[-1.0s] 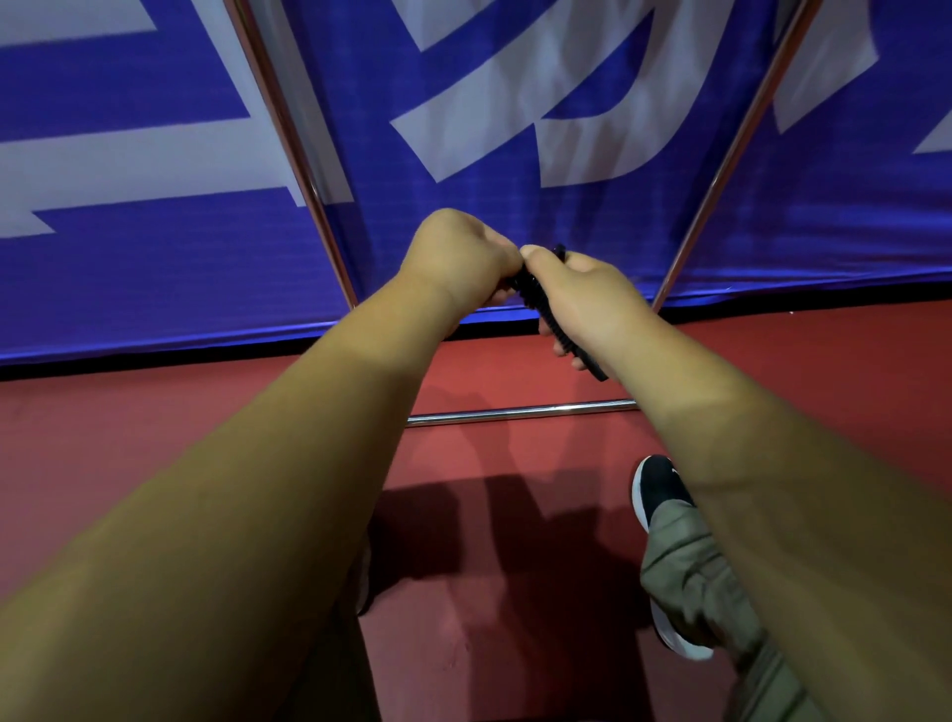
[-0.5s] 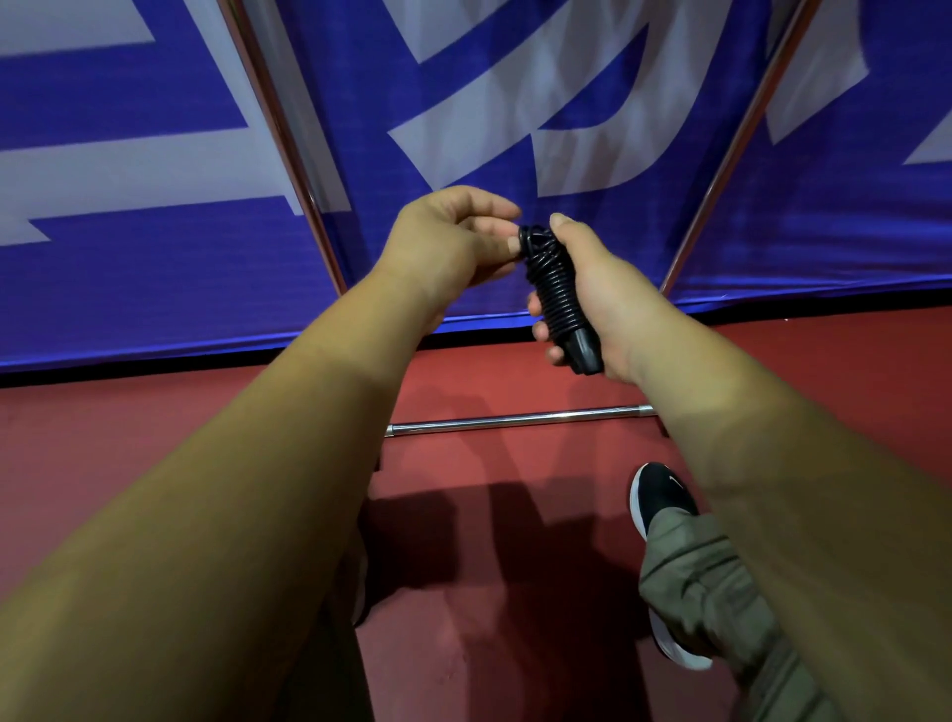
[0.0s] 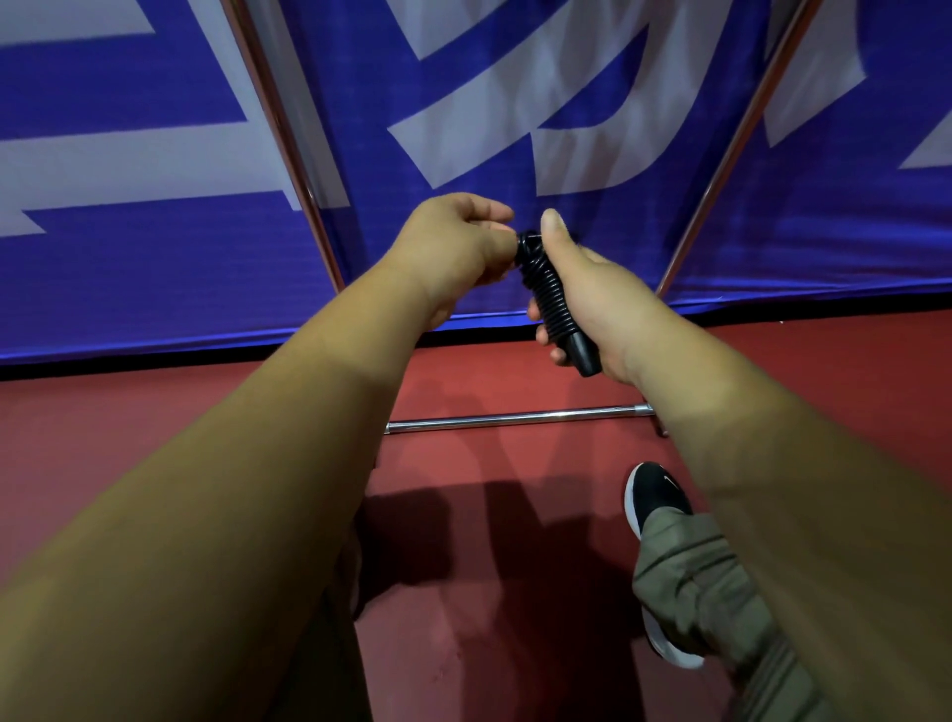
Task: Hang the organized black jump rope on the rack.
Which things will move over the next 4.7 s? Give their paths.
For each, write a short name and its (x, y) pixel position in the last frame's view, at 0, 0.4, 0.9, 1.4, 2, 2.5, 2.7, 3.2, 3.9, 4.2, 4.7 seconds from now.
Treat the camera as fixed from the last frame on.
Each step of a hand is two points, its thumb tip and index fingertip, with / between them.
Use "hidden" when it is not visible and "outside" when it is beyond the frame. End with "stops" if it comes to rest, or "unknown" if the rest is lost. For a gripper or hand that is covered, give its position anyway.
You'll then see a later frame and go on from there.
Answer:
coiled black jump rope: (555, 302) (546, 290) (540, 289) (558, 313) (574, 327) (571, 284) (603, 225) outside outside outside outside
left hand: (507, 251)/(506, 224) (487, 264)/(493, 264) (482, 284)/(485, 290) (503, 268)/(498, 271) (530, 249)/(520, 271) (525, 194)/(532, 192) (570, 85)/(579, 85) outside outside outside outside
right hand: (548, 212)/(525, 265) (508, 288)/(517, 246) (521, 296)/(523, 228) (514, 287)/(529, 312) (540, 323)/(546, 313) (507, 256)/(534, 256) (550, 155)/(557, 160) outside outside outside outside

